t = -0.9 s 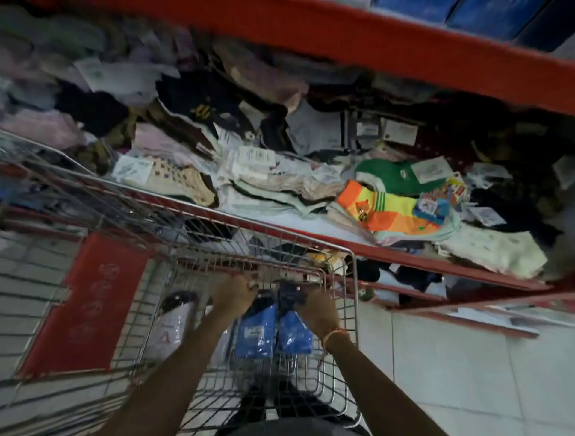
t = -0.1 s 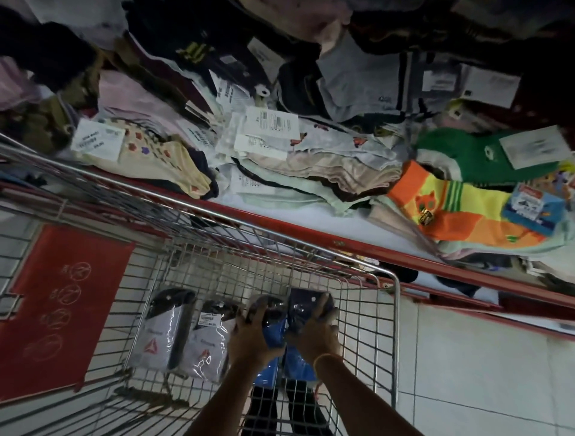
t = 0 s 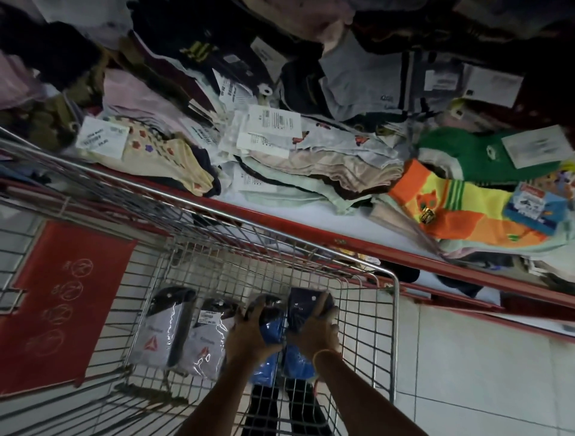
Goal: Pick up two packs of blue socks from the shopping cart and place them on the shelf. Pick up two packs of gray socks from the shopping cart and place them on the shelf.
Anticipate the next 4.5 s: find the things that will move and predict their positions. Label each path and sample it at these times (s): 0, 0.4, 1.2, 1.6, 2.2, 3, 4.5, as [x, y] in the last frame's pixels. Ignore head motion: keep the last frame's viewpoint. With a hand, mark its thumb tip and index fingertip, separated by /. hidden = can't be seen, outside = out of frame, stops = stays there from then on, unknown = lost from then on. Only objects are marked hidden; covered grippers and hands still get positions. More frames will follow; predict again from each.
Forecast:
blue and black sock pack: [265, 340] [256, 340] hidden hidden hidden outside outside
blue and black sock pack with hook: [306, 333] [306, 332] hidden hidden hidden outside outside
gray Reebok sock pack: [164, 327] [164, 327] [164, 327] [164, 327] [164, 327] [164, 327] [142, 289]
gray Reebok sock pack with price sticker: [208, 339] [208, 339] [208, 339] [208, 339] [208, 339] [208, 339] [238, 318]
left hand: [286, 345]/[261, 293] [287, 346]/[247, 281] unknown

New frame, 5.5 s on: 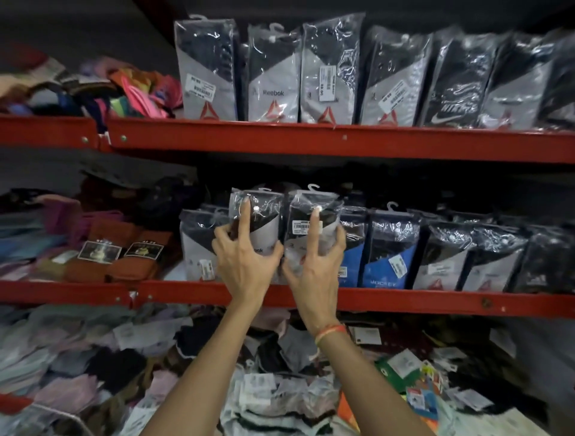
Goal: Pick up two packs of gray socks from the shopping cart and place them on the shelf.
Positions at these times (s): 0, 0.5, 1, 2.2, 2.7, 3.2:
gray Reebok sock pack: [256, 232] [247, 239] [245, 248] [250, 248] stops
gray Reebok sock pack with price sticker: [311, 234] [297, 242] [289, 249] [300, 250] stops
left hand: [281, 242]/[245, 202] [268, 252]/[238, 213] [263, 259]/[243, 223] [213, 247]/[214, 208] [278, 269]/[280, 204] [303, 267]/[307, 216]
right hand: [281, 255]/[318, 211] [270, 261]/[302, 222] [274, 258]/[290, 226] [251, 264]/[251, 208] [303, 253]/[317, 192] [347, 262]/[348, 211]

